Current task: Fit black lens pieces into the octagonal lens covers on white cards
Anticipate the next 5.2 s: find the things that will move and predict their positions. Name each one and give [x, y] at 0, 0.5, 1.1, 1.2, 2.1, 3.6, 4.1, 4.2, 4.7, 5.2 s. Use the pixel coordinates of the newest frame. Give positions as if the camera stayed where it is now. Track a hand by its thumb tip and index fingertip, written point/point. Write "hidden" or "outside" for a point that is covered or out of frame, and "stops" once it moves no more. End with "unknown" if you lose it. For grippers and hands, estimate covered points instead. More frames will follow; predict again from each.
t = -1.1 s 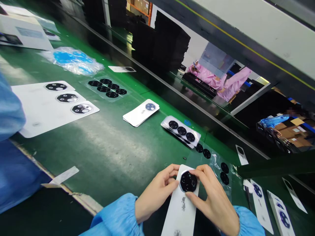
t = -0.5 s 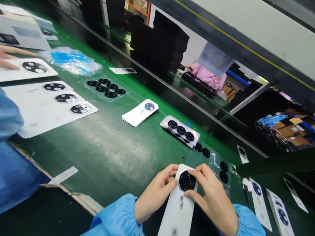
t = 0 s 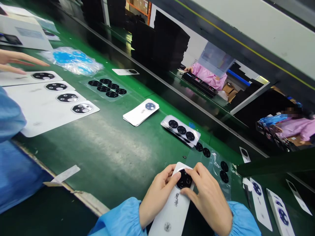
white card with octagonal lens cover: [174, 203] [172, 201] [171, 201] [171, 201] [169, 205] [175, 219] [177, 220] [178, 219] [178, 215] [178, 211]
round black lens piece: [184, 179] [181, 177] [180, 176] [180, 176] [181, 178] [183, 192] [184, 192] [185, 191] [186, 187] [185, 184]
left hand: [182, 172]/[185, 168] [180, 169]/[183, 166] [180, 170]/[182, 167] [180, 169]/[182, 166] [188, 187]/[187, 175] [192, 178]/[183, 180] [190, 177]/[183, 181] [189, 177]/[183, 182] [189, 203]/[190, 181] [186, 202]/[191, 179]
right hand: [187, 188]/[184, 175] [185, 182]/[182, 169] [191, 182]/[187, 172] [196, 178]/[192, 169] [192, 178]/[188, 180] [191, 183]/[187, 188] [190, 184]/[189, 188] [191, 184]/[191, 188] [193, 179]/[191, 186] [192, 176]/[191, 183]

